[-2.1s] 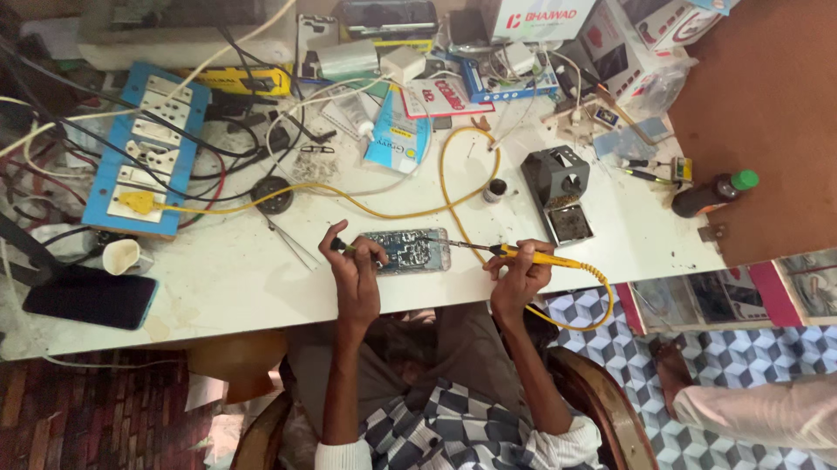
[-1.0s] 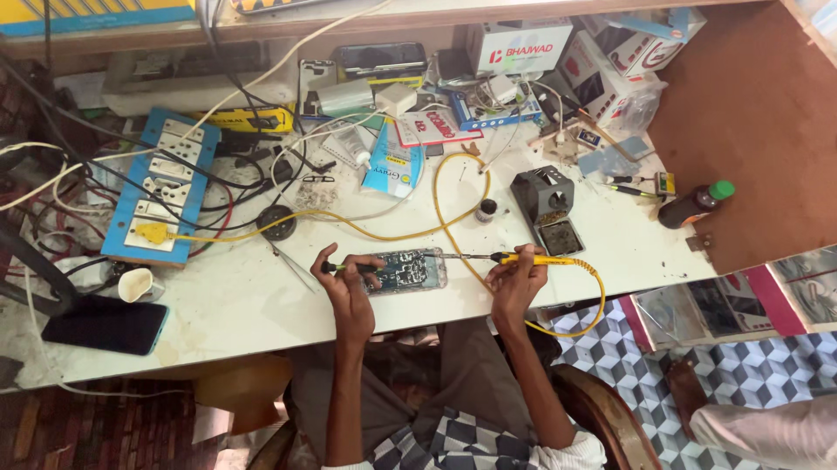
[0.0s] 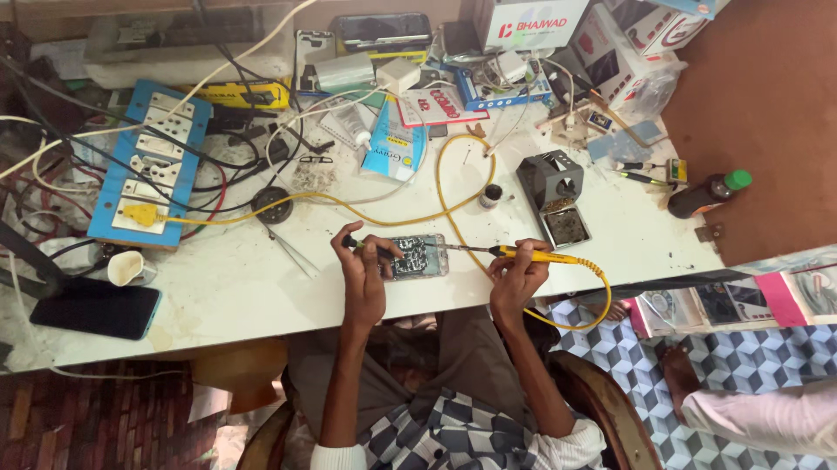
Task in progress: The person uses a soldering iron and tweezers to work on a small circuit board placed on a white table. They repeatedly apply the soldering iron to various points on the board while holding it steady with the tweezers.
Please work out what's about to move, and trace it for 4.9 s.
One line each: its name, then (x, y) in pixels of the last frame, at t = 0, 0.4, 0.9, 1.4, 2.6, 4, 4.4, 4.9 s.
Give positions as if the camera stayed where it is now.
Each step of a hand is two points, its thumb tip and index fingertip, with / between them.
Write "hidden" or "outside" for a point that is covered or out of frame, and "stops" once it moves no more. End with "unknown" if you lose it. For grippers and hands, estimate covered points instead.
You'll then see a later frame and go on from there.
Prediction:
yellow soldering iron: (513, 252) (516, 252) (517, 254) (598, 239) (594, 270) (511, 241) (519, 240) (519, 247)
small dark-handled screwdriver: (356, 245) (377, 235) (401, 223) (423, 213) hidden (328, 251) (360, 240) (364, 243)
left hand: (369, 242)/(366, 225) (395, 282)/(378, 236) (399, 275)/(369, 236) (411, 213)/(420, 198) (372, 146)/(371, 138) (330, 247)/(349, 249) (367, 236)/(382, 242) (374, 239)/(385, 238)
right hand: (530, 243)/(520, 247) (533, 243)/(523, 246) (536, 247)/(525, 250) (638, 238)/(625, 239) (614, 246)/(602, 259) (533, 243)/(508, 230) (545, 242)/(517, 232) (526, 236)/(514, 242)

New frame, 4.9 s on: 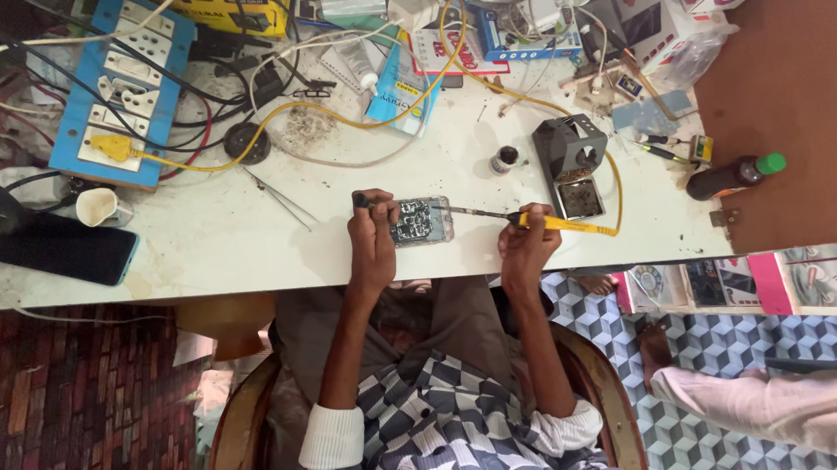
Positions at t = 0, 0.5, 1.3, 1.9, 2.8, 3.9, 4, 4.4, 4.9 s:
left hand: (380, 200)/(391, 200) (380, 204)/(391, 205) (380, 205)/(393, 208) (380, 204)/(392, 212) (379, 202)/(390, 213) (377, 203)/(388, 209) (380, 207)/(390, 215) stops

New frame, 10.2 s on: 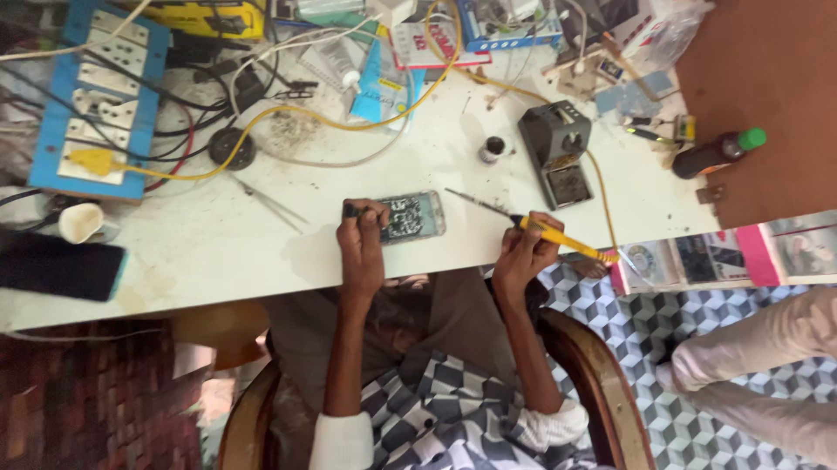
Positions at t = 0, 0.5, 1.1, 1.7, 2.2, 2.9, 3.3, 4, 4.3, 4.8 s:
yellow soldering iron: (530, 225) (539, 227) (524, 216) (510, 216) (508, 220) (514, 220) stops
small dark-handled screwdriver: (356, 213) (352, 213) (348, 215) (352, 216) (362, 186) (362, 194) stops
left hand: (368, 208)/(379, 218) (366, 210)/(376, 213) (362, 213)/(372, 217) (366, 213)/(376, 219) (371, 184)/(384, 191) (375, 192)/(385, 196) (372, 192)/(384, 194) (375, 190)/(386, 194) stops
right hand: (541, 229)/(533, 218) (551, 228)/(543, 218) (533, 206)/(523, 209) (512, 202)/(498, 210) (510, 204)/(497, 215) (515, 205)/(501, 215) (519, 204)/(503, 214) (520, 204)/(507, 215) (519, 205)/(507, 216) (519, 212)/(510, 225)

